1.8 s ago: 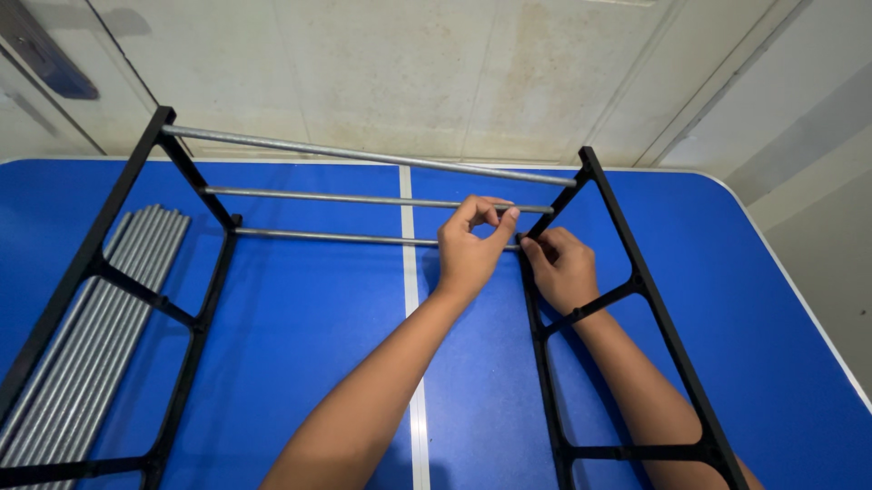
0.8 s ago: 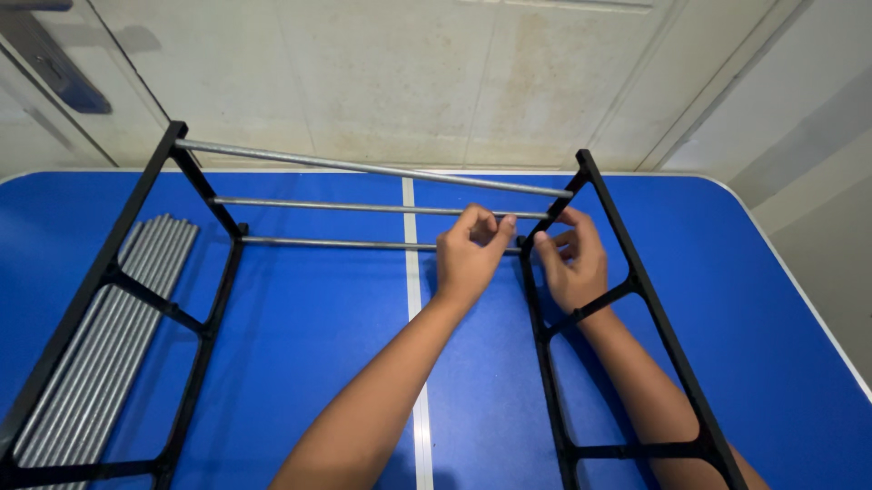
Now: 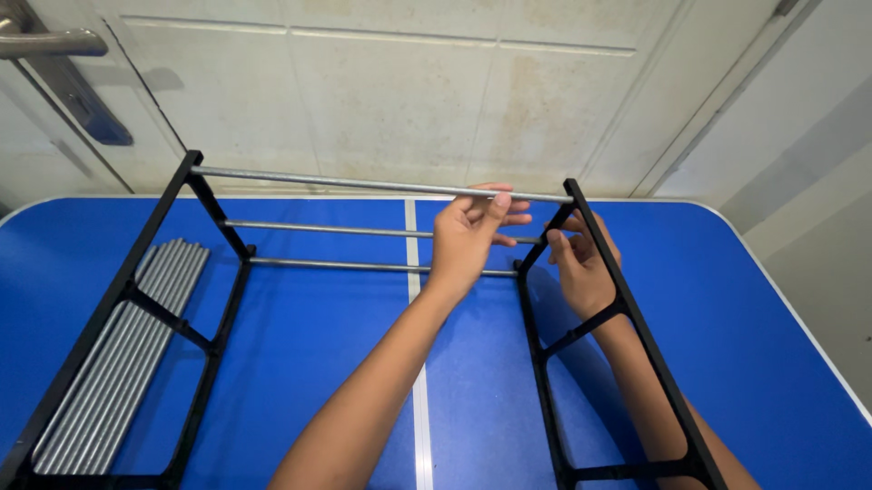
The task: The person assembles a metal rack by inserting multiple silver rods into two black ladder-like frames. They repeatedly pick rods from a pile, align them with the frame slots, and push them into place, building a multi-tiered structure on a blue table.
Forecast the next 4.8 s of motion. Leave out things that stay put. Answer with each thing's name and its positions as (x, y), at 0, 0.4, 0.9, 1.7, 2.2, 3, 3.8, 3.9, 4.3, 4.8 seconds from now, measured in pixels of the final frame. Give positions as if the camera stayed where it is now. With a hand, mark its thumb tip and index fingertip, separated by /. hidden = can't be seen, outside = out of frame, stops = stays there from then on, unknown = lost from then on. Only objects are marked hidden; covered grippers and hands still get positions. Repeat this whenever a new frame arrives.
black ladder-like frame: (589, 327) (588, 329) (586, 327) (570, 333) (570, 329) (571, 333) (564, 328) (564, 330) (559, 332) (570, 324)
left hand: (502, 196)/(509, 191) (504, 191)/(510, 189) (501, 189)/(509, 184) (501, 189)/(511, 191) (513, 221)/(509, 211) (502, 241)/(501, 234) (499, 274)/(500, 265) (498, 272)/(498, 266) (498, 271)/(499, 267) (507, 253)/(511, 234)
right hand: (552, 232)/(569, 202) (551, 233)/(565, 202) (555, 235)/(581, 189) (561, 243)/(571, 191) (541, 243)/(547, 217) (540, 248)/(538, 235) (521, 269)/(520, 258) (521, 270)/(520, 259) (520, 269)/(516, 260) (530, 261)/(533, 251)

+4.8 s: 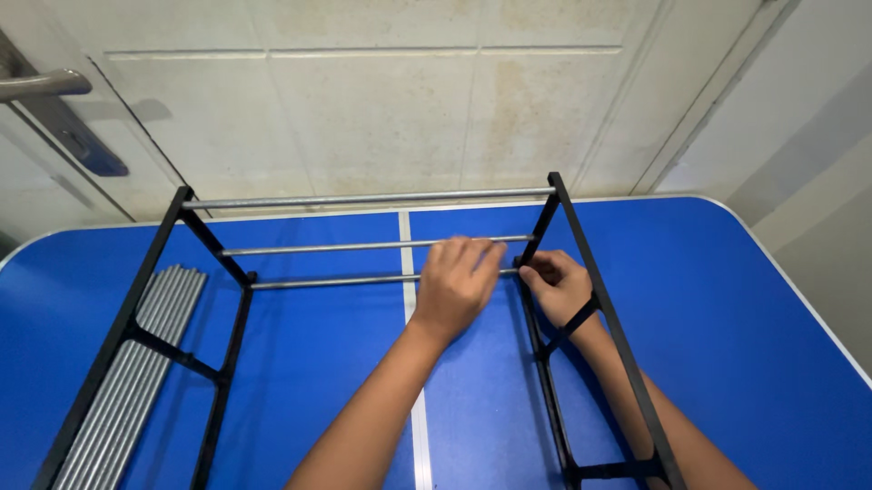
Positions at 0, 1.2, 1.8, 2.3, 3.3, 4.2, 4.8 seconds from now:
black ladder-like frame: (572, 327) (580, 343) (580, 343) (611, 372) (635, 375) stops
black ladder-like frame: (177, 357) (177, 357) (177, 357) outside (234, 486) stops
silver metal rod: hidden hidden hidden hidden outside outside (343, 358)
left hand: (494, 264)/(496, 244) (441, 218)/(438, 186) (348, 147)/(348, 124) outside outside outside (144, 424)/(118, 398)
right hand: (523, 268)/(525, 257) (583, 220)/(587, 184) (613, 396)/(629, 291) (627, 379)/(619, 352) outside outside (331, 371)/(337, 355)

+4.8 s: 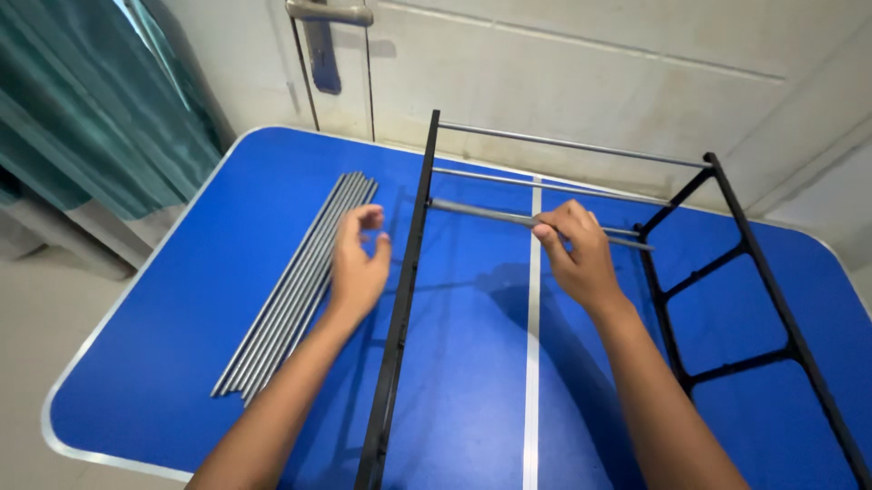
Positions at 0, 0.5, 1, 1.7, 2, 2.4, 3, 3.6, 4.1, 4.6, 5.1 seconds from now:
black ladder-like frame: (729, 340) (729, 340) (729, 340) (729, 340) (729, 340) (729, 340) (735, 337) (733, 329) (738, 323) stops
black ladder-like frame: (402, 313) (407, 304) (405, 307) (407, 290) (409, 278) (431, 271) stops
silver metal rod: (541, 225) (537, 252) (533, 251) (541, 258) (548, 259) (553, 260) (542, 264) (547, 256) stops
left hand: (384, 235)/(380, 211) (413, 260)/(411, 245) (412, 261)/(413, 250) (421, 259)/(416, 252) (423, 261)/(413, 258) (441, 271)/(447, 256) (470, 273)/(490, 258) stops
right hand: (532, 229)/(534, 224) (511, 266)/(507, 256) (506, 265)/(503, 256) (507, 270)/(506, 266) (509, 271)/(509, 262) (612, 276)/(630, 284) (665, 302)/(669, 295) (658, 305)/(670, 292) (664, 300)/(670, 288) stops

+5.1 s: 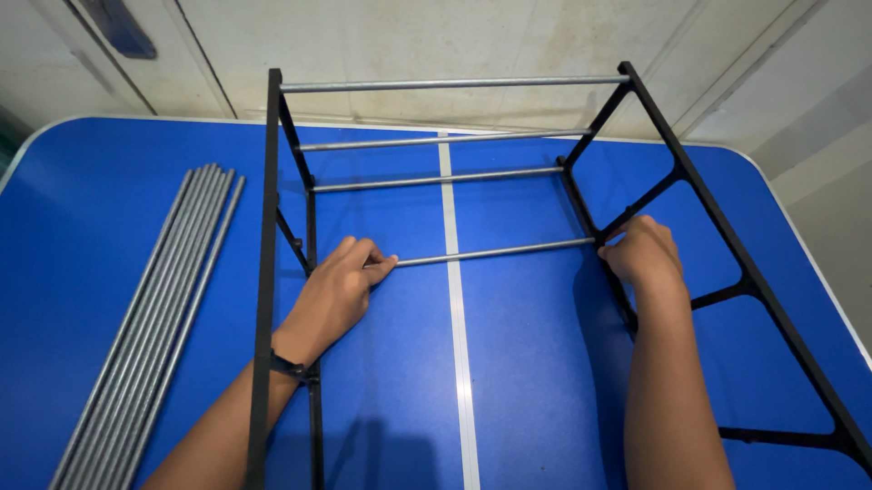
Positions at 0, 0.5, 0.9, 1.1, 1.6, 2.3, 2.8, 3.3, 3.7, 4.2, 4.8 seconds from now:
black ladder-like frame: (683, 271) (679, 270) (664, 256) (664, 249) (677, 255) (678, 261) (672, 277) stops
black ladder-like frame: (289, 325) (289, 325) (289, 325) (289, 325) (305, 298) (296, 293) (297, 304) stops
silver metal rod: (455, 256) (452, 258) (444, 251) (446, 244) (459, 238) (456, 239) (448, 249) stops
silver metal rod: hidden hidden hidden hidden hidden hidden (177, 321) (180, 315) (103, 340) (321, 130) (462, 195)
left hand: (375, 273)/(396, 257) (376, 271)/(397, 257) (366, 269)/(384, 255) (357, 259)/(363, 249) (304, 237)/(298, 243) (306, 241)/(307, 231) (205, 233)/(199, 229) (202, 227)/(187, 228) outside (72, 150)/(84, 158) (271, 217)/(289, 209)
right hand: (603, 253)/(610, 235) (597, 248)/(603, 235) (588, 230)/(593, 222) (590, 223)/(594, 216) (601, 225)/(607, 223) (597, 225)/(607, 231) (538, 231)/(560, 251) (500, 230)/(519, 257) (498, 220)/(501, 239) (460, 262)/(430, 218) (559, 163)/(528, 192)

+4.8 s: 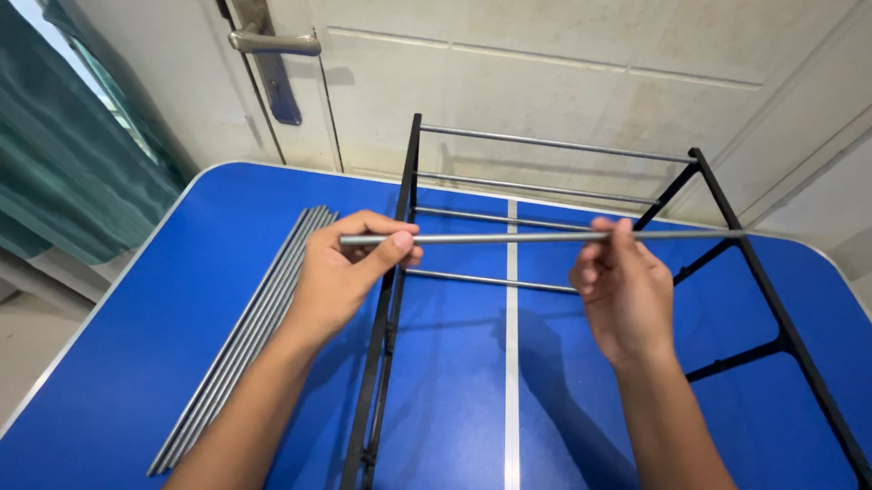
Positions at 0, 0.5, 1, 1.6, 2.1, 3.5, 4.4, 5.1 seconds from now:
black ladder-like frame: (390, 313) (390, 313) (390, 313) (398, 318) (401, 319) (362, 308) stops
silver metal rod: (542, 237) (510, 251) (540, 246) (548, 251) (549, 251) (523, 246) (517, 253) (515, 252)
left hand: (403, 235)/(411, 233) (439, 280)/(442, 260) (367, 216)/(368, 199) (412, 254)/(415, 243) (410, 255)/(417, 246) (396, 243)/(399, 244) stops
right hand: (624, 222)/(595, 242) (519, 258)/(523, 231) (546, 253)/(538, 240) (540, 258)/(527, 246) (532, 259)/(523, 247) (629, 286)/(645, 319) (665, 264)/(664, 261) (662, 261)/(663, 260)

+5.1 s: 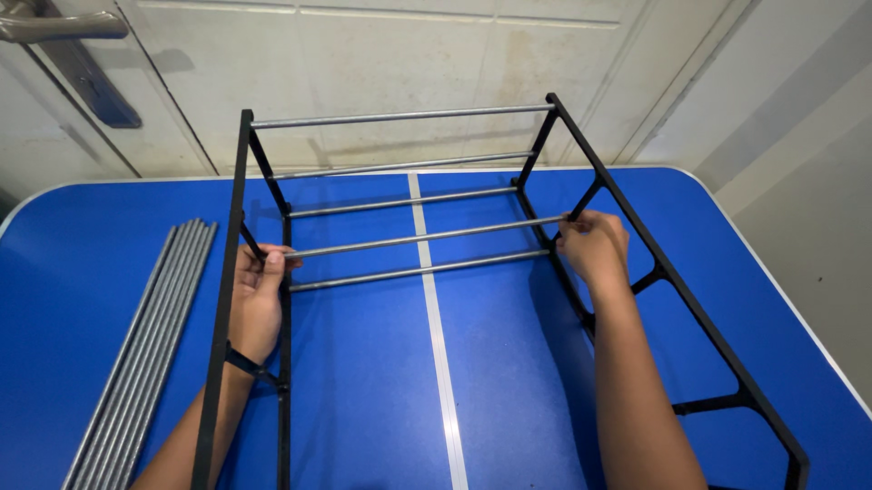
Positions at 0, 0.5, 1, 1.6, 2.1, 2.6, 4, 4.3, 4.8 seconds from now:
right hand: (562, 220)/(563, 217) (562, 220)/(562, 218) (547, 243)/(560, 229) (546, 257)/(557, 248) (549, 251)/(557, 249) (547, 253)/(557, 251) (545, 247)/(554, 248) (545, 249)/(554, 246) (545, 249)/(551, 239)

